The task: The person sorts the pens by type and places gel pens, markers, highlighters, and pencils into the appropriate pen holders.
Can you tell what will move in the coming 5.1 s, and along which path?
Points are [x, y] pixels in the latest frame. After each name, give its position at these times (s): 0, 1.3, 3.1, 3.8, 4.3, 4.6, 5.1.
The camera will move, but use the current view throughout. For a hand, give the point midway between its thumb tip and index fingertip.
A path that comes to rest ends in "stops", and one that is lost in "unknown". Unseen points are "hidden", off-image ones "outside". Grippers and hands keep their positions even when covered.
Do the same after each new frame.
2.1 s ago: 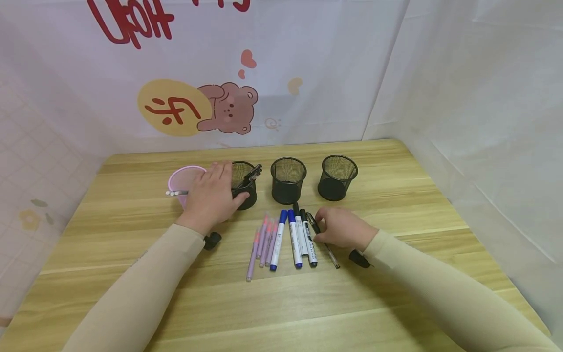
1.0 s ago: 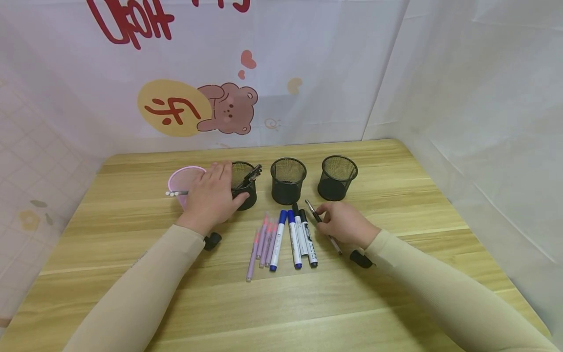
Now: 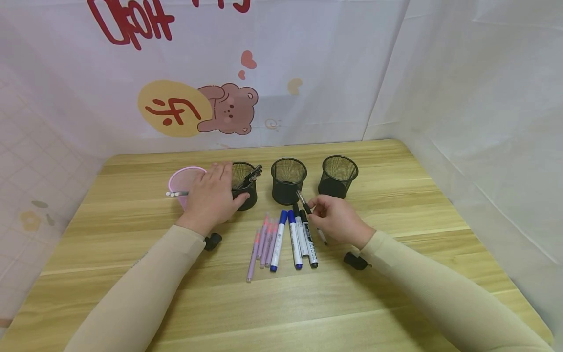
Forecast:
black gel pen: [312, 217] [292, 198] [258, 170] [251, 175] [247, 179] stops
right hand: [310, 216] [288, 203] [258, 171] [254, 175] [255, 174] [262, 171] [283, 166]

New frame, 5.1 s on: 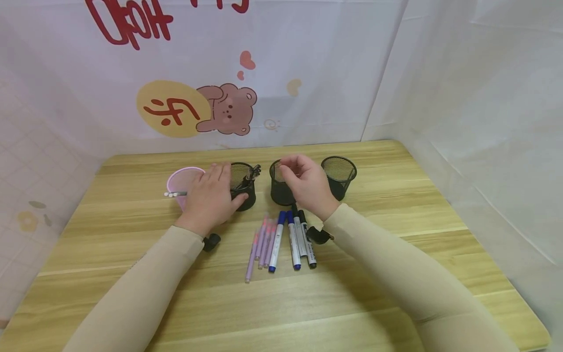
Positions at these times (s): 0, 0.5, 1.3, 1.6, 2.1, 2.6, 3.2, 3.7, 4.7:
purple and pink highlighter: [252, 255] [252, 255] [252, 255] [252, 255] [252, 255] [252, 255] [252, 255] [253, 256] [242, 245]
right hand: [281, 166] [295, 162] [289, 173] stops

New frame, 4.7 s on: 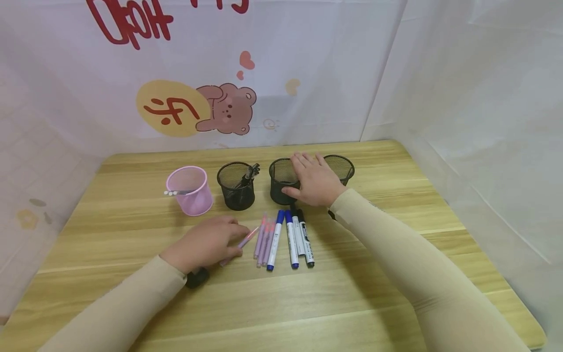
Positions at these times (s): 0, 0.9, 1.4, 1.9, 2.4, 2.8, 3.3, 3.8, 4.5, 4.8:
purple and pink highlighter: [241, 244] [236, 238] [234, 234] [240, 221] [253, 204] [264, 190] [277, 172] [284, 164] [285, 171] [291, 179]
left hand: [246, 245] [242, 241] [241, 235] [248, 221] [257, 205] [269, 192] [284, 172] [290, 161] [288, 171] [289, 172]

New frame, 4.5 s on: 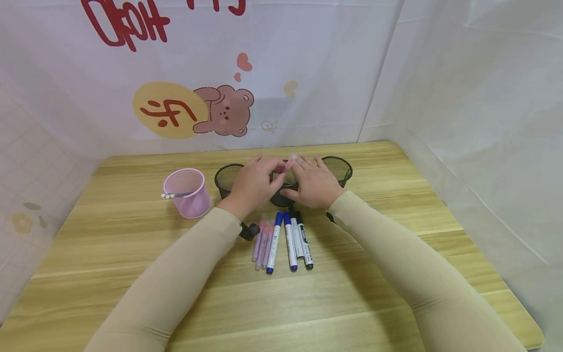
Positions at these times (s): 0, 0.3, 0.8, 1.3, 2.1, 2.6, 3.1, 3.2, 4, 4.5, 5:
purple and pink highlighter: [283, 172] [289, 181] [284, 184] stops
purple and pink highlighter: [258, 242] [258, 242] [258, 242] [258, 242] [258, 242] [258, 242] [255, 238] [253, 237] [245, 227] [247, 223] [253, 213]
left hand: [286, 172] [287, 174] [286, 173] [280, 185] [263, 225] [264, 238] [260, 235] [258, 233] [250, 227] [254, 221] [259, 212]

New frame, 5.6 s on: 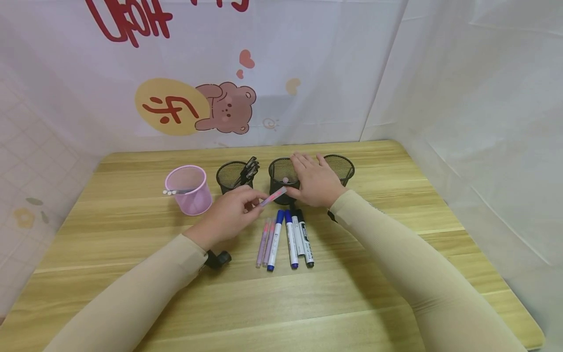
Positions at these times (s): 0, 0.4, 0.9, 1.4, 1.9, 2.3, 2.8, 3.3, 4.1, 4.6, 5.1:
purple and pink highlighter: [262, 204] [268, 200] [277, 191] [283, 175] [288, 165] [288, 164] [288, 168] [285, 176] [283, 179] stops
left hand: [267, 206] [273, 201] [282, 192] [288, 176] [293, 161] [293, 160] [292, 164] [290, 165] [286, 171] [277, 191] [273, 205]

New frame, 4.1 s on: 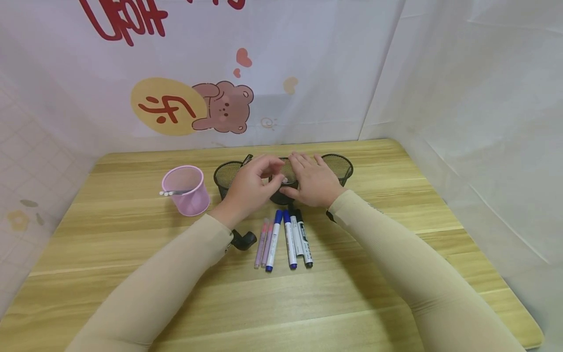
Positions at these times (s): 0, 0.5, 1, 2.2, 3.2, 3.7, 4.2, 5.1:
purple and pink highlighter: [260, 245] [260, 245] [260, 245] [260, 245] [260, 245] [257, 244] [253, 240] [250, 234]
left hand: [284, 171] [275, 191] [271, 206] [268, 223] [267, 234] [265, 235] [259, 233] [255, 233]

